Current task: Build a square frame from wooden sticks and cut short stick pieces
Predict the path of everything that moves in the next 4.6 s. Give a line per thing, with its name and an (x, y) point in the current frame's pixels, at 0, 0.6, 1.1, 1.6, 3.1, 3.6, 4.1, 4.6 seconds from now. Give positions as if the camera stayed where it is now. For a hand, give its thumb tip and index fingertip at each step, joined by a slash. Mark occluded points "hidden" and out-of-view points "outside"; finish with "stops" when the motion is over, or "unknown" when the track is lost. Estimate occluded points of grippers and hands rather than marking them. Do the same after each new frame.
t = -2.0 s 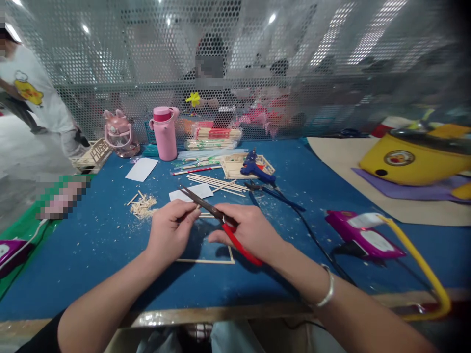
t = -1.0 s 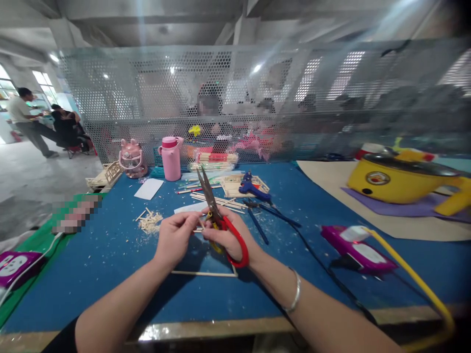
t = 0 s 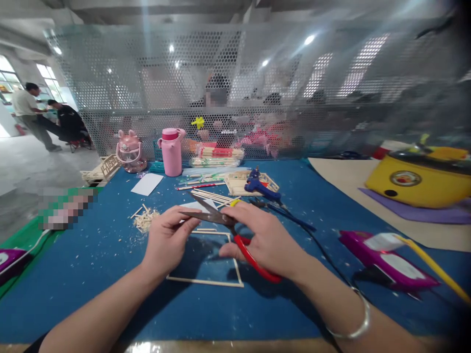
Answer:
scissors with red and yellow handles: (233, 227) (230, 232) (230, 235) (230, 236) (226, 233) (223, 238) (222, 238) (229, 215)
left hand: (198, 217)/(203, 217) (194, 221)/(202, 220) (193, 221)/(202, 222) (198, 218)/(201, 221) (194, 217)/(196, 215) (196, 218)/(195, 216) (194, 218)/(193, 220) (195, 222)/(198, 223)
right hand: (216, 253)/(218, 217) (213, 259)/(216, 218) (214, 263)/(216, 220) (208, 253)/(215, 234) (209, 255)/(214, 220) (205, 258)/(210, 225) (202, 258)/(210, 226) (228, 219)/(219, 205)

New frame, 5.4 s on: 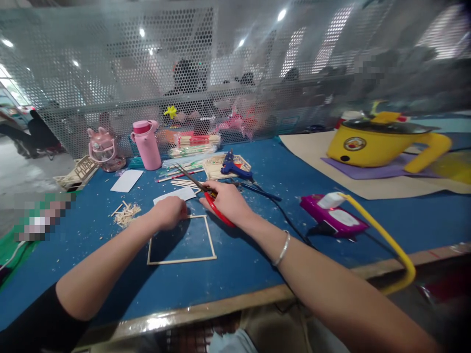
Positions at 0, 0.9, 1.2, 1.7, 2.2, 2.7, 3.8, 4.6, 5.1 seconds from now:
scissors with red and yellow handles: (207, 195) (197, 209) (193, 212) (194, 214) stops
left hand: (184, 215)/(185, 218) (169, 205)/(175, 201) (169, 209)/(175, 206) (168, 211)/(179, 213) (168, 212)/(178, 215) (167, 214)/(178, 211) (165, 215)/(177, 219) (163, 217)/(179, 216) (167, 211)/(173, 223)
right hand: (202, 199)/(198, 188) (180, 230)/(185, 201) (177, 238)/(184, 202) (178, 241)/(184, 202) (181, 246)/(184, 200) (181, 248)/(182, 201) (177, 243)/(182, 209) (181, 251)/(184, 212) (178, 241)/(186, 214)

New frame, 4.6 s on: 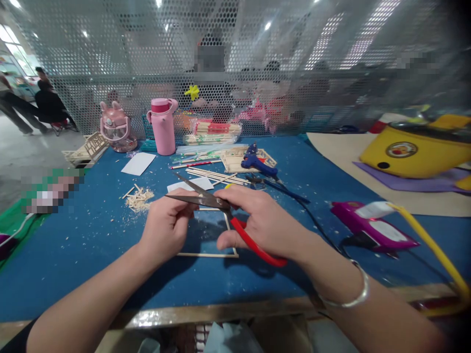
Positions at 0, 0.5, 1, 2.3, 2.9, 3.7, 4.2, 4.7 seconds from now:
scissors with red and yellow handles: (229, 213) (227, 212) (228, 211) (237, 194) (228, 203) (222, 211) (223, 216) (246, 186)
short wooden stick piece: hidden (193, 197) hidden (202, 204) (192, 190) hidden hidden (181, 183)
left hand: (186, 208)/(205, 208) (192, 201)/(198, 216) (193, 203)/(209, 204) (214, 206)/(217, 209) (199, 196)/(197, 192) (189, 199)/(197, 197) (191, 199)/(194, 203) (188, 187)/(187, 182)
right hand: (212, 250)/(211, 204) (207, 238)/(212, 207) (210, 248)/(213, 197) (214, 204)/(213, 193) (207, 224)/(209, 198) (202, 238)/(206, 205) (200, 232)/(206, 213) (231, 189)/(232, 177)

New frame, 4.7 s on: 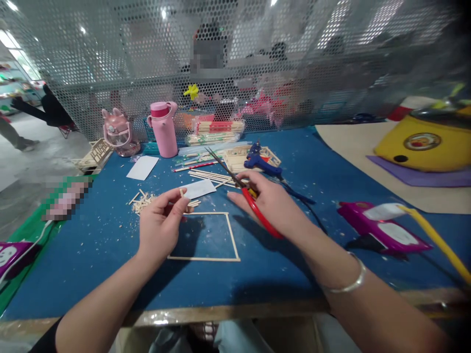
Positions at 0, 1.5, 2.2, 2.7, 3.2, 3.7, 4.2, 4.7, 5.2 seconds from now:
scissors with red and yellow handles: (247, 192) (274, 231) (274, 231) (264, 220) (272, 232) stops
short wooden stick piece: (182, 193) (192, 204) stops
left hand: (188, 198)/(188, 191) (196, 208)/(196, 207) (182, 203)/(185, 201) (178, 221)/(177, 226) (181, 208)/(183, 214) (189, 225)/(189, 224) (188, 216)/(190, 221) (181, 199)/(189, 201) (183, 199)/(188, 207)
right hand: (231, 195)/(233, 182) (220, 201)/(215, 201) (225, 189)/(224, 186) (251, 226)/(248, 220) (206, 205)/(206, 208) (218, 245)/(227, 246) (232, 212)/(243, 216) (195, 200)/(195, 205) (200, 205)/(202, 206)

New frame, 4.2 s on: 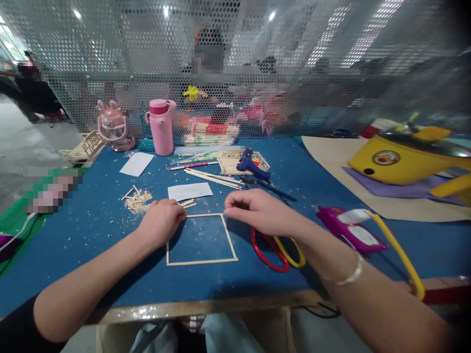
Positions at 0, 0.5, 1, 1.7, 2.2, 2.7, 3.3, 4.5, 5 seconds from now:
left hand: (181, 213)/(183, 218) (175, 197)/(182, 199) (177, 197)/(181, 205) (195, 193)/(196, 196) stops
right hand: (225, 210)/(235, 215) (189, 198)/(188, 203) (194, 204)/(195, 204) (208, 188)/(207, 193) stops

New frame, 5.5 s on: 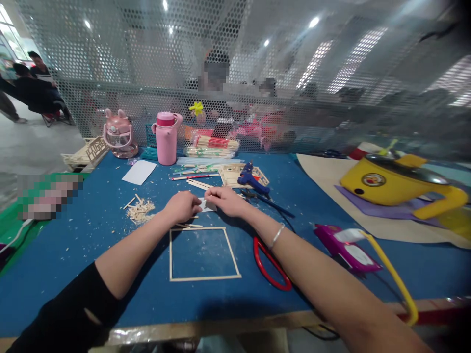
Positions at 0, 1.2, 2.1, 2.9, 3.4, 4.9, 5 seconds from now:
short wooden stick piece: (205, 204) (208, 204) hidden hidden (214, 196) hidden hidden
right hand: (207, 197)/(206, 203) (213, 201)/(211, 203) (214, 206)/(212, 209) (215, 206)/(214, 211) (209, 198)/(210, 205) (213, 202)/(212, 207) (213, 203)/(213, 208)

